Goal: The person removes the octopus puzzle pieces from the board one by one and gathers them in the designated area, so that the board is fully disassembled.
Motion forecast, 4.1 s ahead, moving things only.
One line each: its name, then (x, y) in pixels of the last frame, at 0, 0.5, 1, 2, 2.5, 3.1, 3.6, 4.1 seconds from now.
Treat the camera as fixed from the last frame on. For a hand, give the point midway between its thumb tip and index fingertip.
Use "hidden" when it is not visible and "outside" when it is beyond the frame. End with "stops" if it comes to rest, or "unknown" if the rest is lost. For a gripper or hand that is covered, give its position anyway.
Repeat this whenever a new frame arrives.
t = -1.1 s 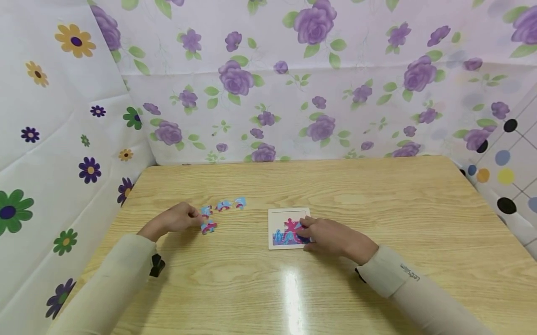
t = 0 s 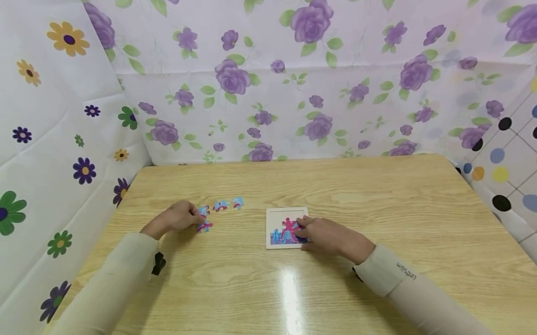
left hand: (201, 220) (225, 216) (248, 218) (270, 219) (277, 223) stops

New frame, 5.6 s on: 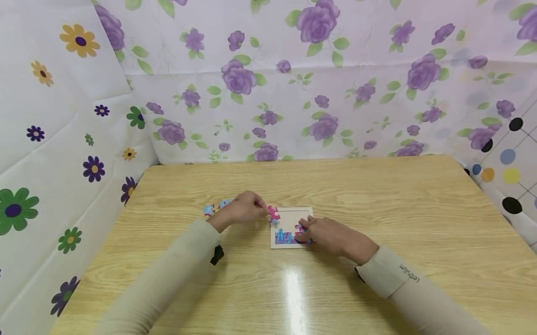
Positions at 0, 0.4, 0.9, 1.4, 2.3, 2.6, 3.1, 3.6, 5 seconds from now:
pink octopus face puzzle piece: (274, 214) (255, 211) (239, 215) (230, 218) (228, 220) stops
left hand: (265, 212) (246, 209) (230, 211) (220, 215) (220, 216) (225, 214) (254, 214) (272, 217) (296, 222)
right hand: (298, 240) (297, 240) (298, 239) (306, 240) (311, 242) stops

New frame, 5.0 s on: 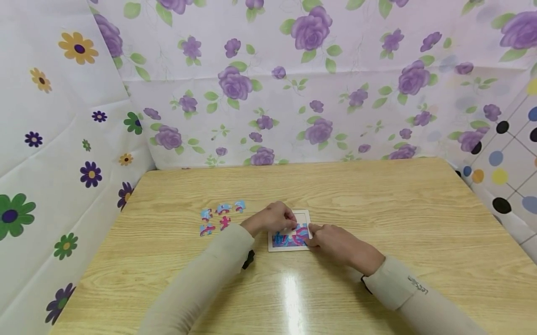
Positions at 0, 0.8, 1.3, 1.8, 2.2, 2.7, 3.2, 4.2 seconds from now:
blue puzzle piece with pink arc: (301, 229) (301, 229) (302, 227) (286, 220) (265, 221) (254, 221) (244, 220) (242, 219)
left hand: (292, 224) (292, 224) (293, 223) (278, 216) (258, 217) (247, 217) (235, 216) (236, 215)

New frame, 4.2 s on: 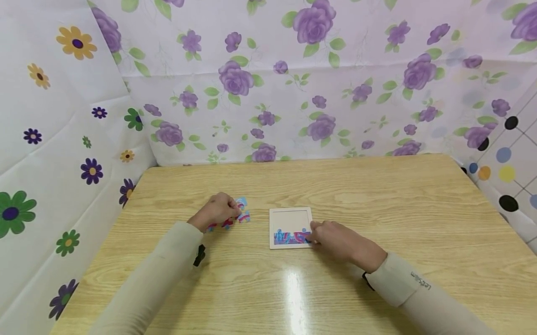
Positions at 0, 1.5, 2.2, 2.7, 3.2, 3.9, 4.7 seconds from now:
blue and purple corner puzzle piece: (279, 238) (279, 238) (279, 238) (280, 239) (280, 238) (279, 237) (258, 234)
left hand: (237, 212) (266, 229) (276, 231) (277, 230) (277, 229) (275, 227) (255, 225)
right hand: (307, 242) (291, 241) (292, 241) (296, 242) stops

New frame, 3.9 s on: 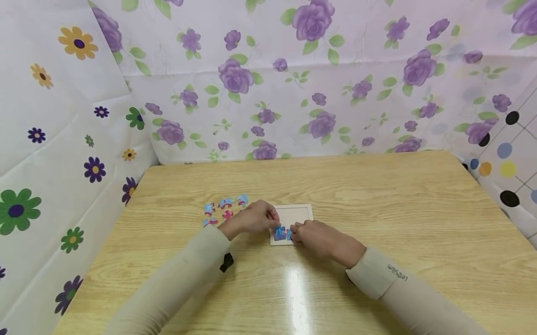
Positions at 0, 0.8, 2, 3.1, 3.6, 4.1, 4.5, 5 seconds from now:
blue and purple corner puzzle piece: (279, 234) (259, 231) (231, 234) (210, 240) (209, 242) (207, 244) stops
left hand: (276, 224) (256, 222) (228, 224) (210, 230) (209, 233) (210, 233) (224, 226) (249, 227)
right hand: (295, 239) (296, 241) (299, 234) (303, 235) (304, 237) (305, 238) stops

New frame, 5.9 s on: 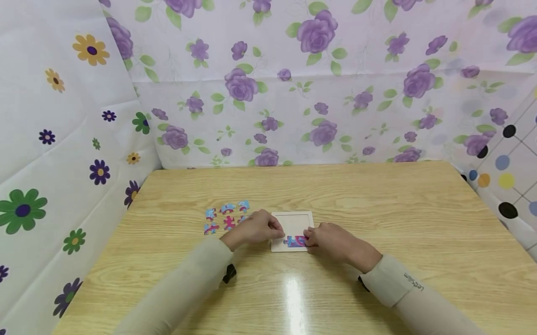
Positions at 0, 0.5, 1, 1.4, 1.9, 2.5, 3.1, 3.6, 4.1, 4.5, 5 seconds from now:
blue and magenta edge puzzle piece: (292, 241) (292, 241) (293, 241) (293, 241) (293, 241) (293, 240) (272, 233) (255, 229) (240, 235) (230, 241) (231, 243)
left hand: (280, 234) (285, 236) (286, 236) (286, 235) (286, 235) (285, 234) (265, 227) (246, 224) (232, 228) (223, 234) (224, 238)

